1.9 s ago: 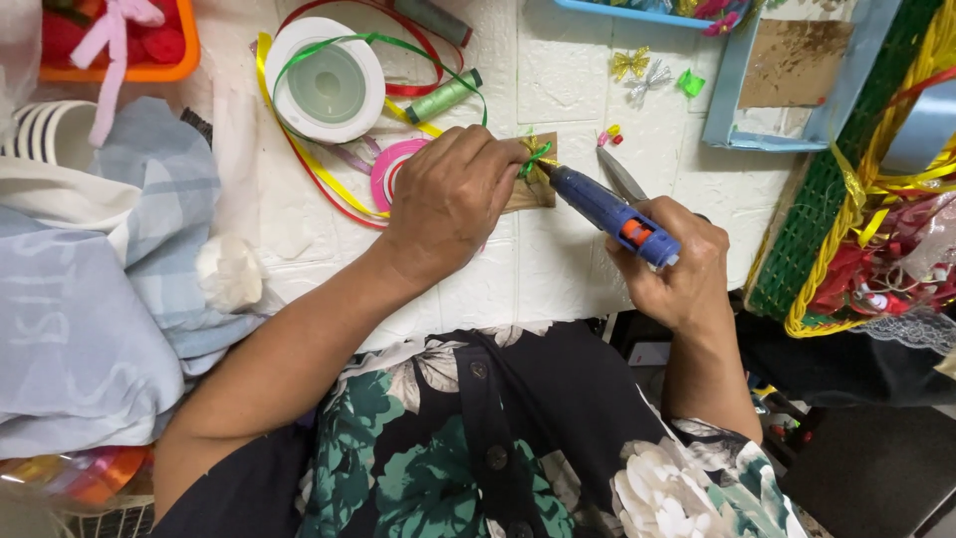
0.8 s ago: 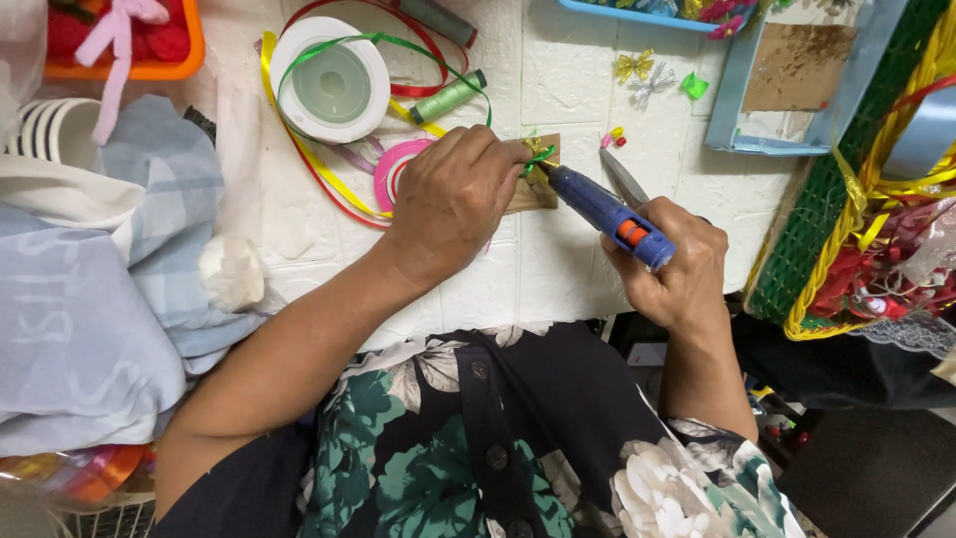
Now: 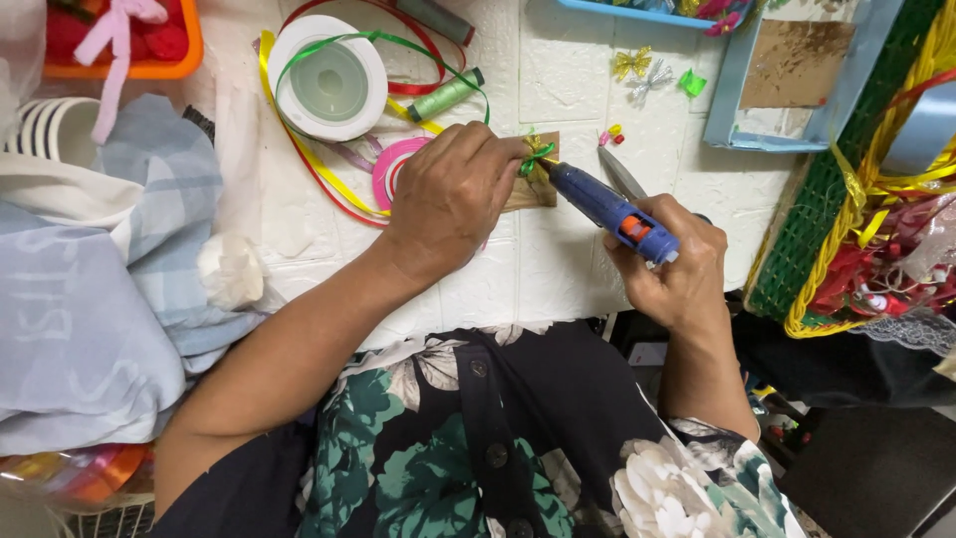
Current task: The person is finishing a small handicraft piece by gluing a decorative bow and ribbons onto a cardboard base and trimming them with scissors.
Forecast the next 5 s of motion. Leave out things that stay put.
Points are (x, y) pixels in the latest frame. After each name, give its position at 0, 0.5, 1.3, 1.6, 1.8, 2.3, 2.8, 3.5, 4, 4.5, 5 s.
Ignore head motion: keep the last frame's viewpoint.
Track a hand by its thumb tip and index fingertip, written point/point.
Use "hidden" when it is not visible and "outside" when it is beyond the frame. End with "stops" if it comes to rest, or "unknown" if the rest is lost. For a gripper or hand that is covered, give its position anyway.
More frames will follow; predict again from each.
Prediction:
blue hot glue gun: (608, 211) (616, 215) (633, 222) (628, 217) (631, 216) (629, 220) (629, 218) (624, 219) (620, 218) (617, 221) (612, 220)
small green ribbon bow: (535, 155) (538, 159) (549, 164) (552, 162) (557, 160) stops
small cardboard base with gold bow: (527, 172) (528, 171) (533, 172) (538, 172) stops
left hand: (518, 156)/(516, 152) (517, 158)/(512, 156) (535, 169)/(530, 166) (536, 171)/(533, 167) (540, 171)/(539, 166) (540, 169)/(541, 162) (546, 170)/(541, 170) (545, 167)/(543, 168) (546, 168)/(542, 168) (548, 166)/(545, 161) (544, 171)/(537, 170)
right hand: (607, 228)/(625, 226) (616, 235)/(634, 228) (641, 236)/(652, 233) (631, 231)/(646, 230) (631, 230)/(648, 230) (626, 232)/(641, 230) (623, 232)/(639, 227) (622, 235)/(637, 230) (618, 235)/(632, 230) (611, 236)/(627, 232) (607, 237)/(627, 232)

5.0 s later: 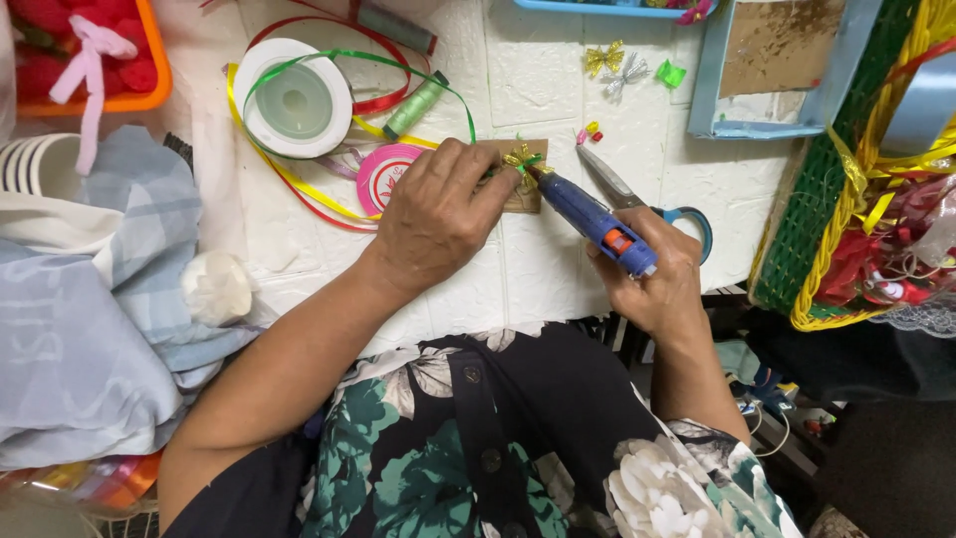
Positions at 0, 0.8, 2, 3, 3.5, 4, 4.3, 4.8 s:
blue hot glue gun: (592, 220) (599, 216) (620, 212) (609, 215) stops
small green ribbon bow: (527, 164) (525, 165) (512, 171) stops
left hand: (510, 176)/(506, 175) (506, 175)/(509, 174) (499, 181)/(496, 180) (487, 167)/(484, 168) stops
right hand: (587, 237)/(606, 231) (594, 234)/(615, 227) (619, 234)/(634, 230) (611, 235)/(633, 232) (611, 238)/(634, 239) (612, 232)/(626, 222) (606, 235)/(628, 232) (607, 237)/(631, 238)

